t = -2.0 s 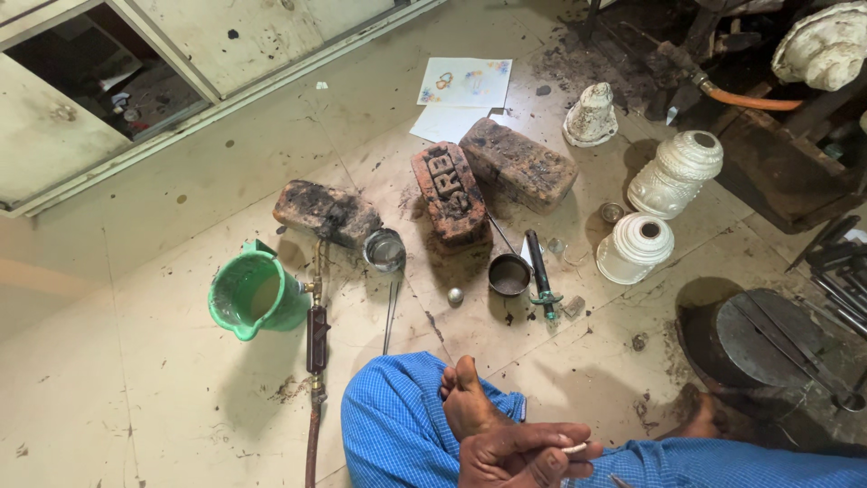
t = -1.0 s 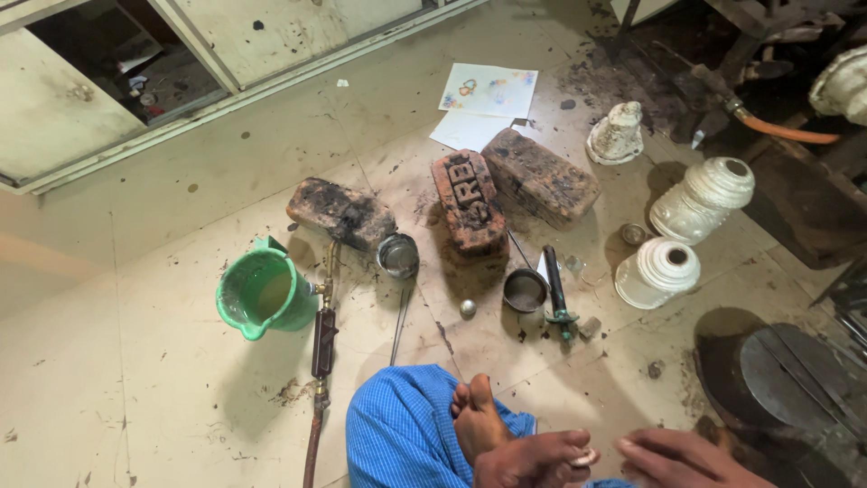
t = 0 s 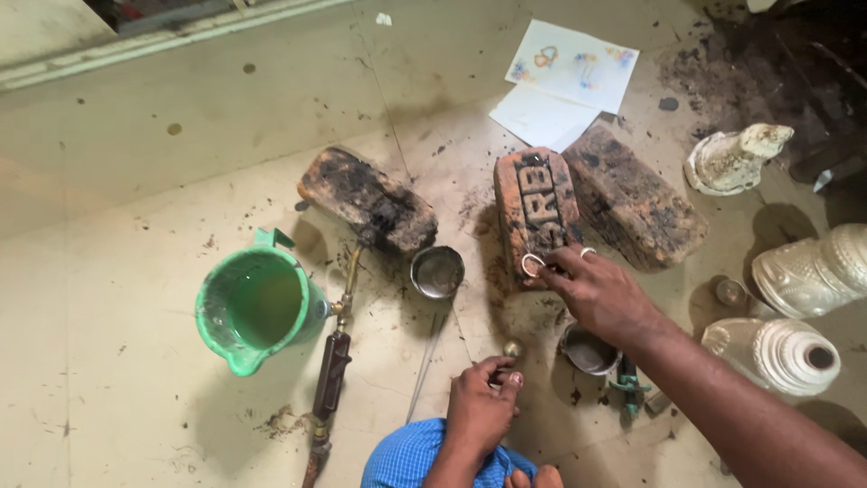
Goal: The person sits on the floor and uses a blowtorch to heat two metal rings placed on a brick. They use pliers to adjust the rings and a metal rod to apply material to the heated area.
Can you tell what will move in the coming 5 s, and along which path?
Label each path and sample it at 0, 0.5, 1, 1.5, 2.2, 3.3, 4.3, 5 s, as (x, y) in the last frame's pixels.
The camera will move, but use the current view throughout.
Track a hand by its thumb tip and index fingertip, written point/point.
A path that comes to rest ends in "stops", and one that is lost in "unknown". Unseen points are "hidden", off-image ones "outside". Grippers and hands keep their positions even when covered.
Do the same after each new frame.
left hand: (516, 376)/(512, 363) (505, 367)/(508, 360) (482, 354)/(482, 348) (485, 353)/(485, 347) (414, 347)/(444, 334) (438, 356)/(424, 342) (433, 346)/(433, 341) (445, 343)/(444, 339)
right hand: (564, 290)/(539, 273) (692, 380)/(687, 363) (772, 450)/(771, 436) (731, 424)/(732, 411) outside (579, 461)/(580, 454) (844, 432)/outside (834, 373)/outside

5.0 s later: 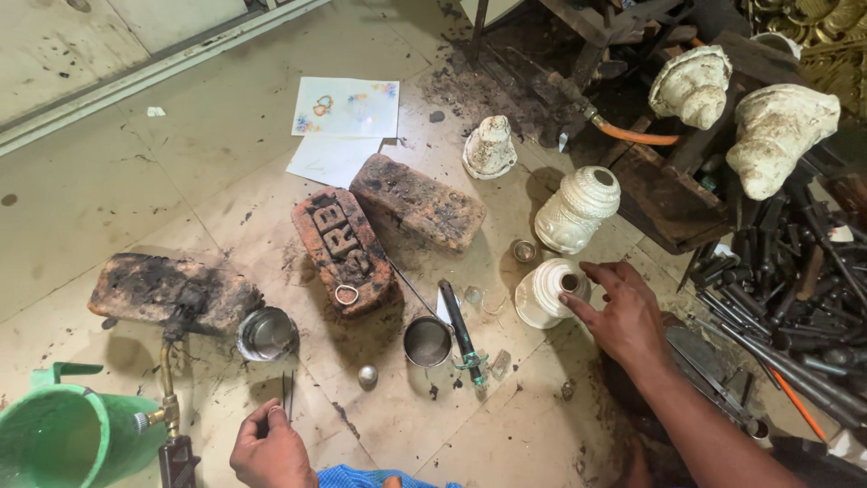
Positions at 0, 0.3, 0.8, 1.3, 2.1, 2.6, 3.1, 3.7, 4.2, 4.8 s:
left hand: (276, 406)/(274, 402) (277, 408)/(276, 402) (264, 409)/(266, 402) (262, 404)/(266, 397) (259, 401)/(265, 394) (261, 398)/(267, 391) (262, 396)/(267, 390) (261, 397)/(267, 391) (236, 408)/(232, 400) (278, 410)/(275, 403)
right hand: (561, 297)/(582, 264) (562, 296)/(578, 271) (502, 311)/(515, 299) (357, 269)/(367, 270) (364, 276)/(343, 272) (358, 279)/(358, 268) (359, 267)/(366, 260) (357, 268)/(359, 261) (391, 383)/(378, 370) (403, 465)/(396, 445)

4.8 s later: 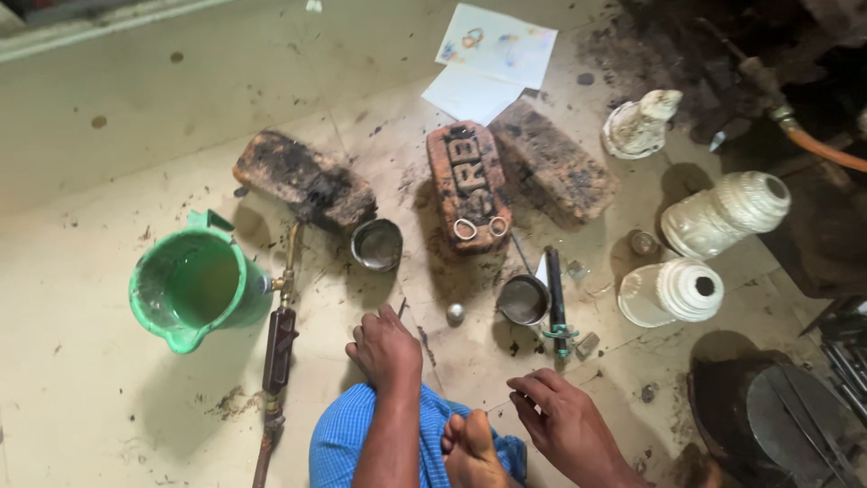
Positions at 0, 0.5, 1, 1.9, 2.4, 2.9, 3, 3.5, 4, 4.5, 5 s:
long metal tweezers: (400, 312) (460, 348) (624, 322) (573, 327) (569, 313) (558, 322) (556, 323) (581, 268) (555, 240) (568, 236) (555, 233)
left hand: (394, 316)/(391, 309) (507, 357)/(510, 349) (493, 321)/(489, 280) (501, 319)/(496, 298) (501, 318)/(495, 298) (498, 317)/(494, 297) (495, 316)/(492, 289) (459, 288)/(444, 260) stops
right hand: (514, 401)/(509, 381) (512, 374)/(513, 333) (573, 312)/(572, 300) (539, 311)/(538, 300) (537, 306)/(537, 295) (531, 311)/(533, 296) (529, 311)/(530, 298) (546, 257)/(539, 249) (516, 237)/(507, 239) (520, 236)/(515, 228) (507, 232)/(498, 220)

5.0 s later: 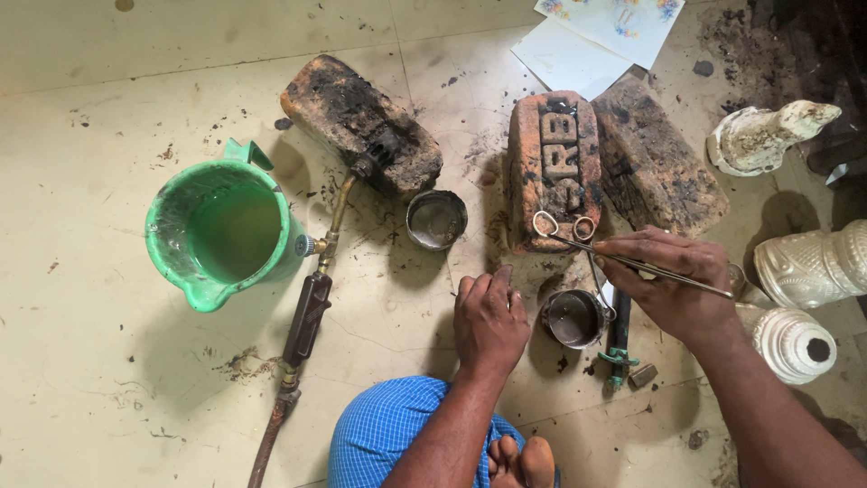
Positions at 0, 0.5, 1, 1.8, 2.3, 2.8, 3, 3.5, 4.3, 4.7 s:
long metal tweezers: (643, 266) (637, 262) (637, 259) (631, 251) (634, 252) (709, 274) (665, 331) (704, 305) (674, 264) (673, 263)
right hand: (603, 260)/(599, 244) (600, 261)/(595, 241) (600, 261)/(594, 238) (596, 257)/(587, 238) (599, 259)/(589, 236) (639, 276)/(636, 262) (630, 330)/(624, 315) (652, 295)/(646, 290) (630, 263)/(631, 243) (629, 260)/(628, 242)

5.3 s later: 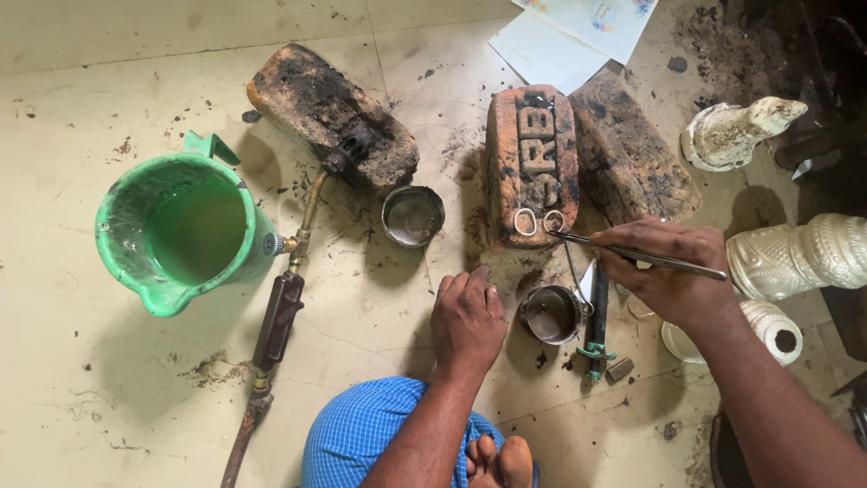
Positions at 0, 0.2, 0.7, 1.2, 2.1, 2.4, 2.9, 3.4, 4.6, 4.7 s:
long metal tweezers: (639, 255) (637, 253) (645, 255) (744, 381) (541, 446) stops
black and green gas lighter: (597, 320) (597, 320) (597, 320) (597, 320) (597, 320) (605, 313) (668, 331) (682, 407) stops
small dark steel cup: (550, 314) (550, 314) (550, 314) (550, 314) (550, 314) (542, 318) (518, 292) (506, 300) stops
left hand: (490, 288)/(482, 268) (490, 289)/(482, 269) (490, 289)/(482, 268) (489, 286)/(482, 267) (525, 323)/(533, 296) (534, 342)/(544, 327) (524, 324)/(531, 304) (524, 324)/(531, 297) unknown
right hand: (600, 252)/(597, 233) (600, 255)/(598, 234) (604, 254)/(602, 237) (704, 368)/(708, 351) (618, 415)/(615, 372) (613, 381)/(607, 353) (656, 388)/(661, 362) (554, 357)/(551, 337) (545, 475)/(539, 452) (647, 483)/(646, 454)

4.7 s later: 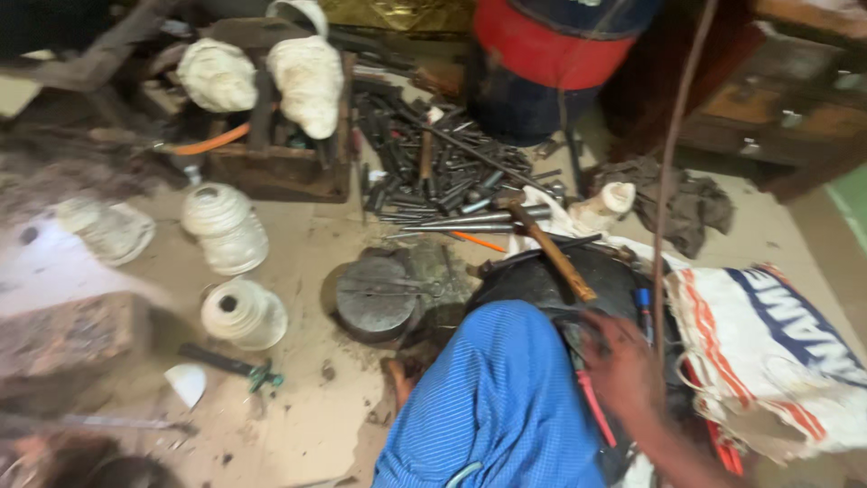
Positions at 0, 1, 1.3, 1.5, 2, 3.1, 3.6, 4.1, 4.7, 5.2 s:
red-handled cutting pliers: (591, 386) (577, 419) (548, 399) (536, 399) (531, 403) (519, 401) (518, 397) stops
right hand: (572, 349)/(567, 329) (588, 434)/(577, 411) (555, 426)/(541, 409) (549, 428)/(537, 406) (532, 442)/(521, 398) (513, 430)/(510, 412) (512, 430)/(512, 420) (516, 432)/(511, 417) (512, 427)/(510, 424) (511, 425)/(511, 419)

